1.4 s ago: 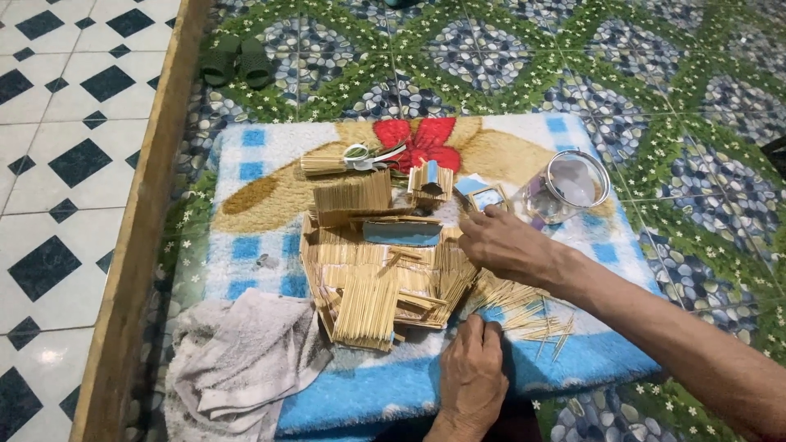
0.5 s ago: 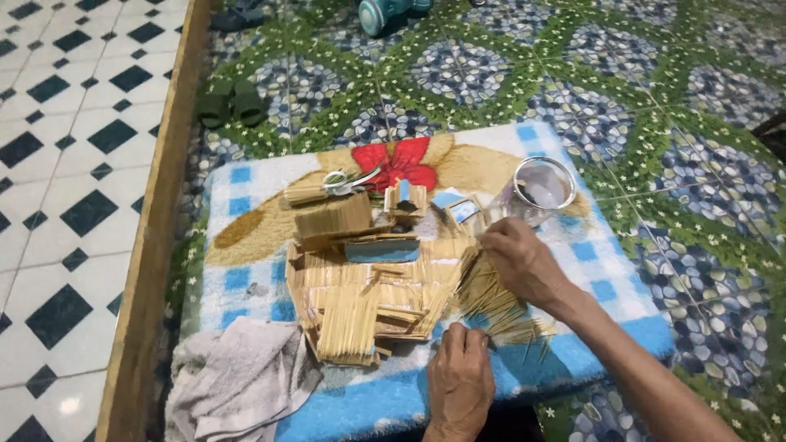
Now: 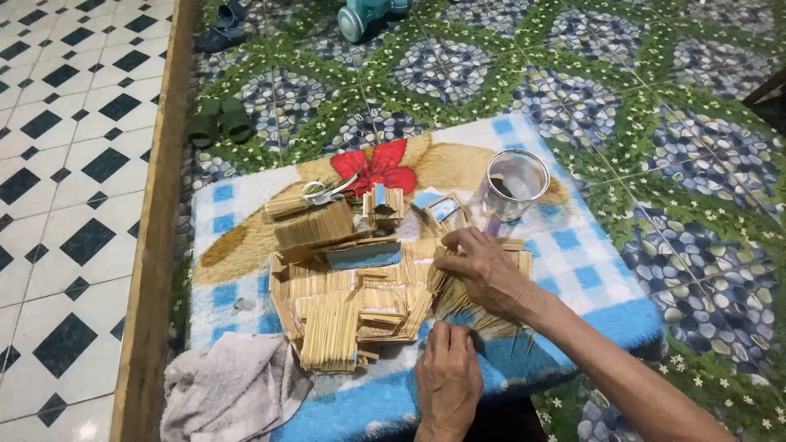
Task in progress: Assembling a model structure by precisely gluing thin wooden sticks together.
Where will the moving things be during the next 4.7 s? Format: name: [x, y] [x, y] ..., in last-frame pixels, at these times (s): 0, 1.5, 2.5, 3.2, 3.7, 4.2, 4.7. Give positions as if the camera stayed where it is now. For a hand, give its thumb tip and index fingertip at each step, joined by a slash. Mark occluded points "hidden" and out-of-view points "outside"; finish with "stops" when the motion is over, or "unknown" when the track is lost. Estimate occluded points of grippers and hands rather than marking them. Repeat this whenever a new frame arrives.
thin wooden stick: hidden hidden hidden hidden hidden [487, 329] [456, 238]
left hand: [466, 341]/[465, 330] [471, 344]/[470, 338] [464, 344]/[462, 337] [463, 342]/[460, 334] [458, 346]/[464, 337] [473, 345]/[479, 342] [475, 337]/[472, 335]
right hand: [451, 266]/[437, 266] [481, 272]/[463, 276] [482, 257]/[449, 266] [453, 251]/[438, 262] [502, 267]/[496, 261] [495, 323]/[497, 324] [477, 227]/[462, 223]

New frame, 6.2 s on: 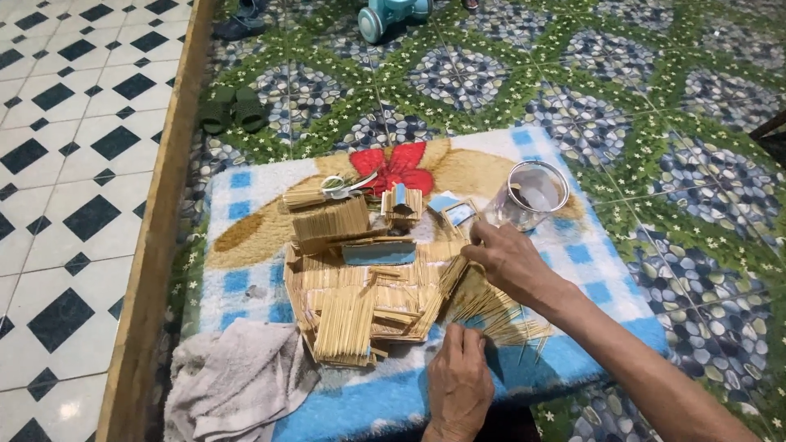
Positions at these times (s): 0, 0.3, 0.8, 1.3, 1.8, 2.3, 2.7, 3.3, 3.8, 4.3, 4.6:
thin wooden stick: hidden hidden hidden [472, 338] [454, 288] [443, 282] [447, 285] [463, 268] [463, 262] stops
left hand: [478, 339]/[479, 339] [477, 340]/[478, 336] [473, 338]/[473, 340] [466, 342]/[467, 348] [475, 343]/[468, 331] [466, 352]/[468, 329] [468, 353]/[470, 328] [472, 342]/[471, 328] stops
right hand: [469, 265]/[471, 259] [466, 260]/[472, 264] [528, 282]/[520, 273] [482, 337]/[491, 336] [470, 271]/[463, 265] [452, 269]/[448, 264] [457, 275]/[454, 271] [480, 260]/[476, 255] [478, 253]/[474, 247] [490, 240]/[484, 240] [485, 255]/[470, 245]

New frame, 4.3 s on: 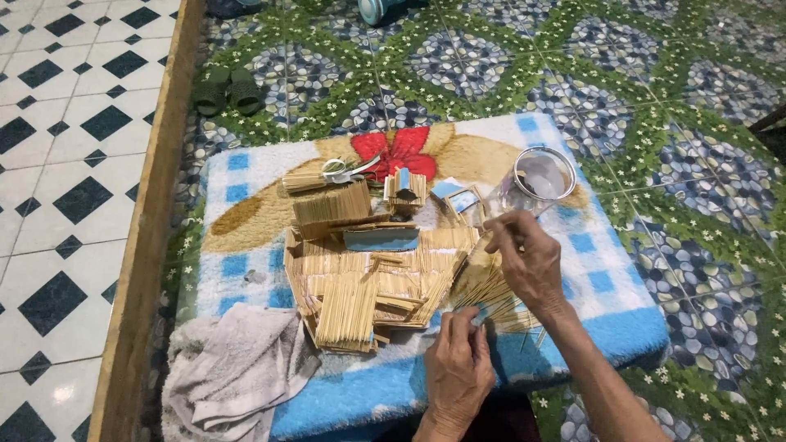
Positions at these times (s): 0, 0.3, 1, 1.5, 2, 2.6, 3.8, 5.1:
thin wooden stick: [474, 243] [469, 246] [464, 253] [463, 255] [452, 260] [453, 258] [471, 245] [457, 259]
right hand: [497, 226]/[491, 225] [491, 241]/[475, 231] [477, 258]/[461, 243] [475, 245]/[472, 248] [453, 261]/[455, 258] [458, 257]/[447, 255] [492, 231]/[481, 228] [469, 256]/[450, 254]

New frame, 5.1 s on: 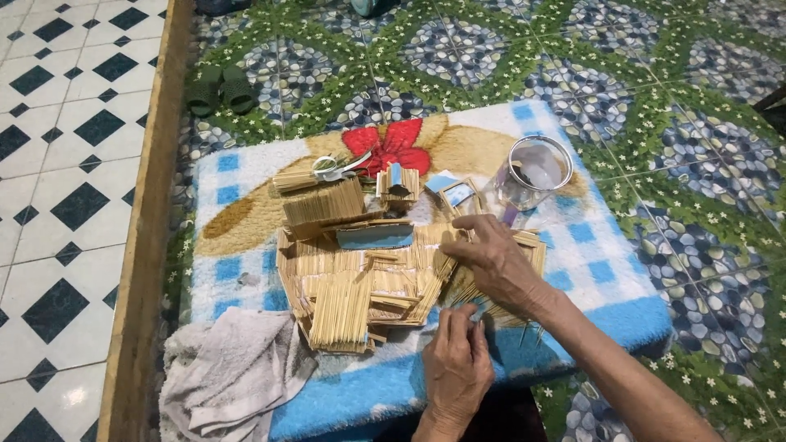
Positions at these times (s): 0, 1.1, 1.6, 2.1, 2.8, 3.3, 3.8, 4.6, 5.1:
small bunch of thin wooden sticks: hidden hidden hidden hidden hidden hidden [496, 332] [473, 333] [471, 334]
thin wooden stick: hidden hidden hidden hidden hidden hidden [533, 323] [497, 276] [489, 270]
left hand: [475, 324]/[476, 310] [528, 354]/[522, 331] unknown
right hand: [463, 252]/[444, 250] [619, 270]/[618, 257] [625, 274]/[623, 260] [624, 282]/[622, 269] [625, 286]/[623, 273] [620, 294]/[617, 280] [541, 317]/[538, 309] [514, 263]/[517, 263] [503, 262]/[503, 261]

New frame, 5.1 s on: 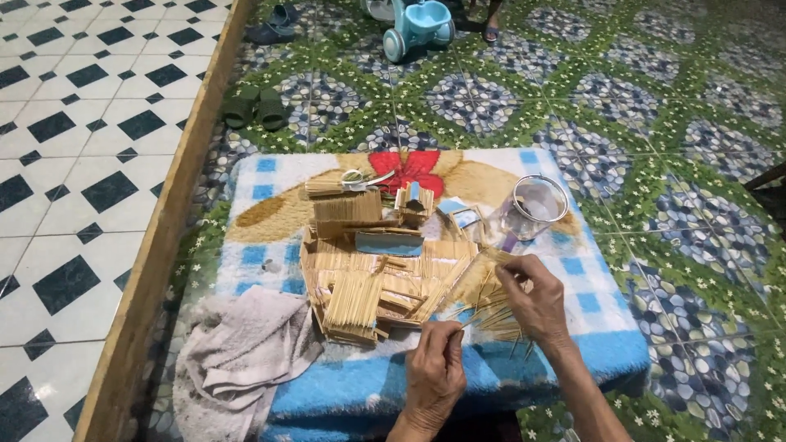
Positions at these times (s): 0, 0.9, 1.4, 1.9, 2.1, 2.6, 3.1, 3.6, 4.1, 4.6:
thin wooden stick: [486, 276] [451, 275] [449, 276] hidden hidden hidden hidden hidden hidden hidden
thin wooden stick: hidden hidden hidden hidden hidden [476, 312] [476, 304] [487, 278] [477, 263] [481, 258]
right hand: [499, 271]/[500, 270] [455, 274]/[454, 268] [451, 271]/[451, 268] [506, 294]/[498, 285] [503, 289]/[496, 280] [480, 314]/[472, 308] [490, 298]/[485, 298] [503, 262]/[503, 262] [492, 251]/[492, 256] [496, 253]/[496, 253]

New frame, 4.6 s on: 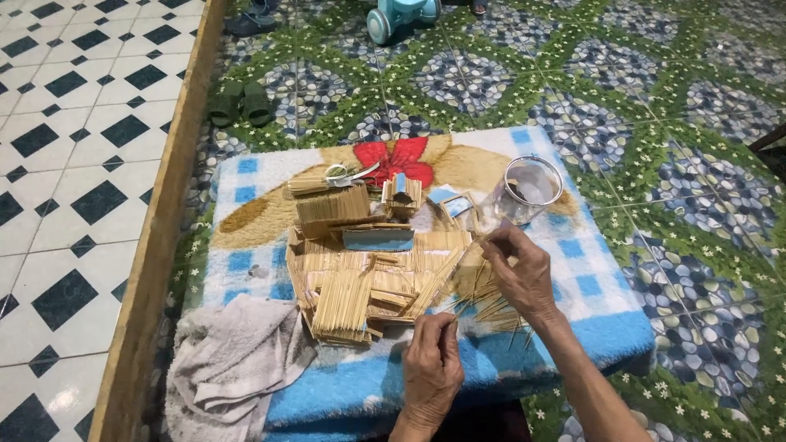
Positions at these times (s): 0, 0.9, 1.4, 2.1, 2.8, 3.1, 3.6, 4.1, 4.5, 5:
thin wooden stick: [470, 252] [450, 265] [442, 269] [453, 262] hidden hidden hidden hidden hidden hidden
thin wooden stick: hidden hidden hidden hidden hidden [468, 312] [461, 315] [462, 305] [468, 269] [449, 267]
right hand: [486, 244]/[486, 244] [465, 260]/[458, 255] [464, 261]/[446, 260] [483, 255]/[468, 255] [471, 318]/[467, 315] [478, 306]/[476, 310] [465, 315]/[465, 320] [469, 301]/[467, 303] [485, 265]/[481, 258] [459, 257]/[455, 256]

